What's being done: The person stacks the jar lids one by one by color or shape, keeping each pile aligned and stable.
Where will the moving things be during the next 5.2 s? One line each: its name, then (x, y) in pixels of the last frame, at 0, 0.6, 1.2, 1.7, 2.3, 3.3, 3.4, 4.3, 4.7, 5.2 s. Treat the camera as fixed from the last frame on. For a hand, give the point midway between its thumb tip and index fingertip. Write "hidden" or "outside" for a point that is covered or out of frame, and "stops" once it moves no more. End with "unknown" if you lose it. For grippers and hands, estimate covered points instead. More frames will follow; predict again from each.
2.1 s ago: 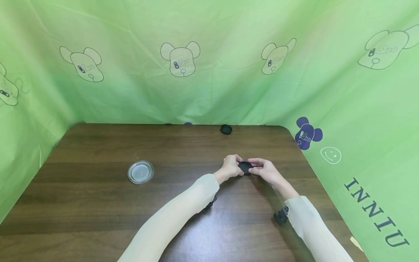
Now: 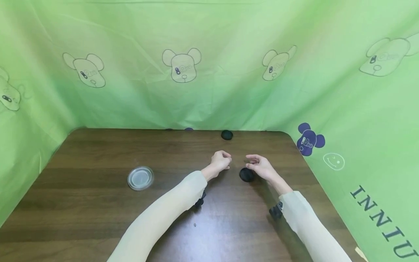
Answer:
left hand: (243, 159) (232, 148) (231, 142) (231, 136) (229, 134) (233, 135) (232, 135) (235, 135) stops
right hand: (258, 160) (252, 151) (249, 142) (248, 139) (246, 135) (243, 135) (243, 135) (241, 136) stops

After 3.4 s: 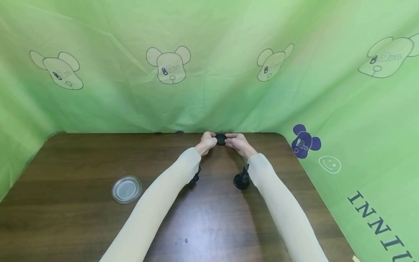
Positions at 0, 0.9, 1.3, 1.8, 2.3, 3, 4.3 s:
black jar lid: (221, 140) (220, 139) (220, 139) (219, 141) (220, 144) (221, 148) (225, 158)
left hand: (226, 138) (228, 138) (229, 138) (228, 141) (229, 144) (230, 148) (234, 159)
right hand: (236, 138) (234, 139) (234, 139) (233, 141) (235, 144) (236, 148) (240, 159)

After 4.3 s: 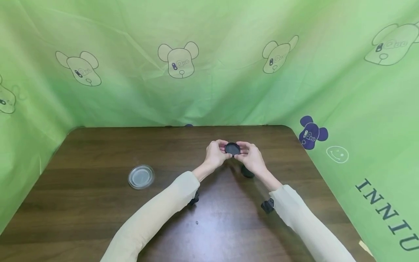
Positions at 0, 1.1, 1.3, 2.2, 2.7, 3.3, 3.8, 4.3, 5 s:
black jar lid: (232, 149) (244, 162) (246, 163) (250, 167) stops
left hand: (241, 150) (253, 161) (257, 162) (258, 167) stops
right hand: (247, 150) (260, 161) (262, 163) (265, 166) (264, 167) (265, 167) (265, 168) (265, 168) (264, 165)

